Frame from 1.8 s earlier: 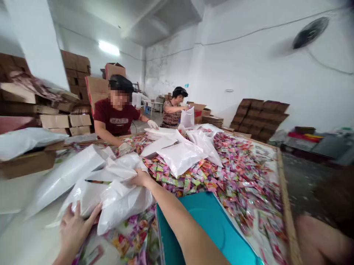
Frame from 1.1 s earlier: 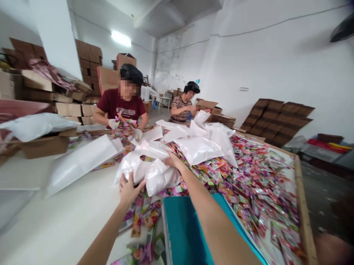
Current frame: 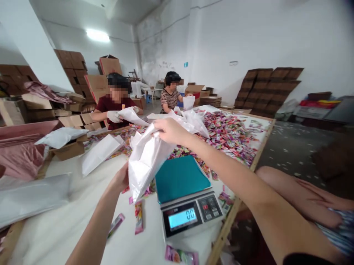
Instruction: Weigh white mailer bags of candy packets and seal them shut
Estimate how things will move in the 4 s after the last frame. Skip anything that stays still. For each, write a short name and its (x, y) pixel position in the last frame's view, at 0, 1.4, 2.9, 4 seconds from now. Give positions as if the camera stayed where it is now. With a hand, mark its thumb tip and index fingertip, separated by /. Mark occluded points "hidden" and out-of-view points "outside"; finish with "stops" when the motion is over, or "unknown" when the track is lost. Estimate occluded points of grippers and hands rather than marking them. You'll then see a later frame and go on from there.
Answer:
white bubble mailer bag: (148, 159) (187, 171) stops
right hand: (153, 133)/(155, 136) (245, 187)/(238, 182) (253, 184)/(243, 176) (194, 167)/(190, 165)

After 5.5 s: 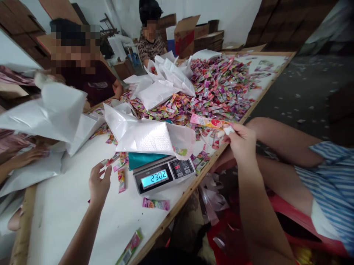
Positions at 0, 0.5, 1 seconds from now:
right hand: (224, 127)/(220, 128) (209, 126)/(211, 118) (179, 152)/(173, 147)

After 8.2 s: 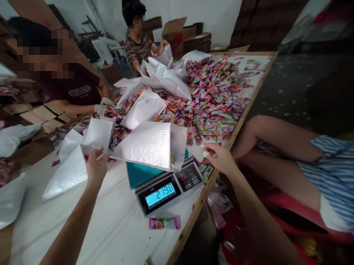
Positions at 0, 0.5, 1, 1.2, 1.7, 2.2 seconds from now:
white bubble mailer bag: (150, 145) (150, 146) (149, 146) (149, 149) (148, 149) outside
pale green candy packet: hidden hidden (202, 142) (219, 140) hidden hidden
left hand: (111, 154)/(105, 148) (163, 161)/(164, 151) (167, 166)/(162, 152) (161, 170)/(159, 156) (158, 179)/(140, 159) (128, 184)/(105, 171)
right hand: (204, 152)/(202, 146) (190, 137)/(187, 136) (208, 142)/(203, 139) (226, 146)/(221, 141) (187, 169)/(171, 158) (214, 163)/(209, 159)

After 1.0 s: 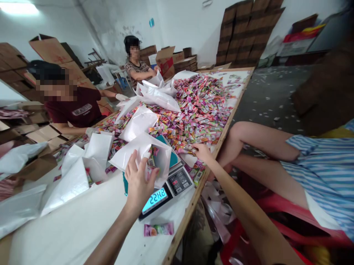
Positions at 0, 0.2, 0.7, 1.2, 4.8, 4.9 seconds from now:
white bubble mailer bag: (142, 156) (142, 158) (142, 158) outside stops
white bubble mailer bag: (69, 184) (69, 184) (69, 184) (69, 184) (141, 154) (141, 153)
pale green candy packet: (189, 150) (198, 146) hidden hidden hidden hidden
left hand: (154, 171)/(149, 159) (149, 174)/(146, 162) (145, 181)/(129, 164) (121, 189)/(102, 177) (123, 152)/(123, 152) (120, 153)/(119, 151)
right hand: (195, 149)/(190, 147) (203, 151)/(199, 147) (168, 171)/(154, 162) (200, 168)/(196, 165) (149, 147)/(152, 150) (154, 147)/(155, 148)

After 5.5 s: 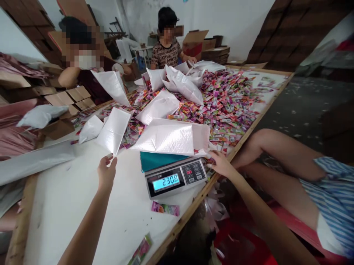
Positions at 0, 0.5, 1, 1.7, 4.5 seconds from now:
left hand: (117, 158)/(113, 155) (129, 126)/(124, 124) unknown
right hand: (211, 163)/(208, 153) (212, 152)/(210, 149) (215, 152)/(211, 149) (219, 153)/(216, 149) (196, 149)/(189, 147)

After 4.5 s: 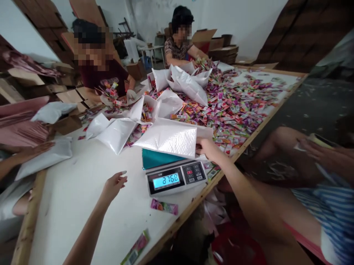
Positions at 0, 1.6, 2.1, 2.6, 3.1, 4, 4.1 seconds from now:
white bubble mailer bag: (171, 138) (151, 130) (18, 166) outside (8, 164) stops
white bubble mailer bag: (97, 125) (97, 125) (97, 125) (97, 125) (92, 127) (116, 154) (129, 158)
left hand: (127, 176)/(126, 172) (132, 139)/(135, 144) (72, 176)/(88, 177) (71, 174)/(63, 176) (95, 171)/(89, 172) (111, 169)/(115, 166) (126, 166)/(127, 164)
right hand: (197, 149)/(191, 147) (144, 109)/(146, 109) (3, 149)/outside (51, 151)/(42, 148) (99, 122)/(101, 121) (103, 127)/(98, 132) (125, 130)/(122, 135)

